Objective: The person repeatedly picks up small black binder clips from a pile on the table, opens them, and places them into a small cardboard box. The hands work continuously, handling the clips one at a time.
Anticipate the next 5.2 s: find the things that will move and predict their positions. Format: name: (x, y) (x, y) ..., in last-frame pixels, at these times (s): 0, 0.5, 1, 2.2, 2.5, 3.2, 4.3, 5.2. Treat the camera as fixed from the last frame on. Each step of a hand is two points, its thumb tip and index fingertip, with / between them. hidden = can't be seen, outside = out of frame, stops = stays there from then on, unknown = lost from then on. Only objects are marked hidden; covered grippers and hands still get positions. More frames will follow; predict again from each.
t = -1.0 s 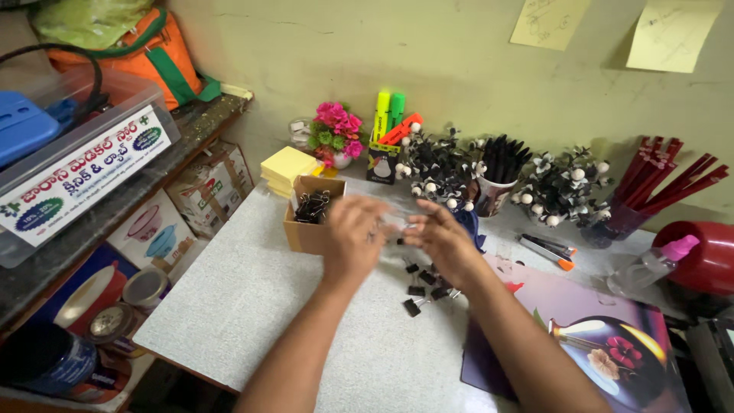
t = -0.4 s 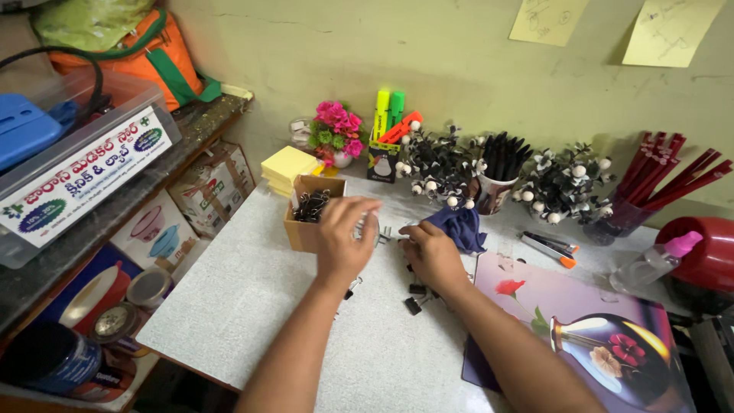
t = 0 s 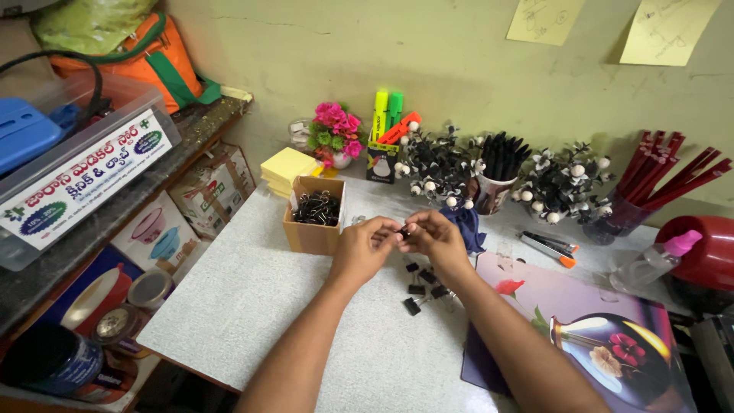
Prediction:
left hand: (397, 235)/(397, 224) (394, 229)/(395, 222) (393, 231)/(396, 224) (399, 230)/(397, 226) (394, 224)/(396, 225) (400, 227)/(404, 213) (375, 222)/(373, 205) (318, 201)/(320, 190)
right hand: (411, 228)/(407, 222) (411, 231)/(405, 222) (408, 233)/(405, 229) (409, 231)/(407, 222) (407, 233)/(410, 226) (409, 230)/(406, 231) (439, 243)/(425, 235) (438, 274)/(432, 261)

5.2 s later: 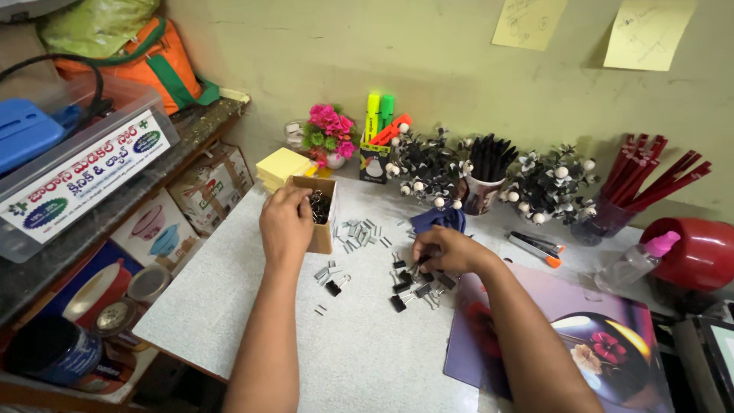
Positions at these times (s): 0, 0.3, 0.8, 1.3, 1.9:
small black binder clip: (422, 259) (411, 234) (403, 226) (395, 239) (389, 220)
left hand: (306, 198)/(308, 187) (364, 219)/(371, 206) (381, 231)/(392, 223) (380, 234)/(386, 223) (391, 228)/(387, 204)
right hand: (424, 270)/(418, 258) (415, 239)/(411, 229) (408, 229)/(405, 220) (399, 234)/(395, 228) (405, 217)/(393, 213)

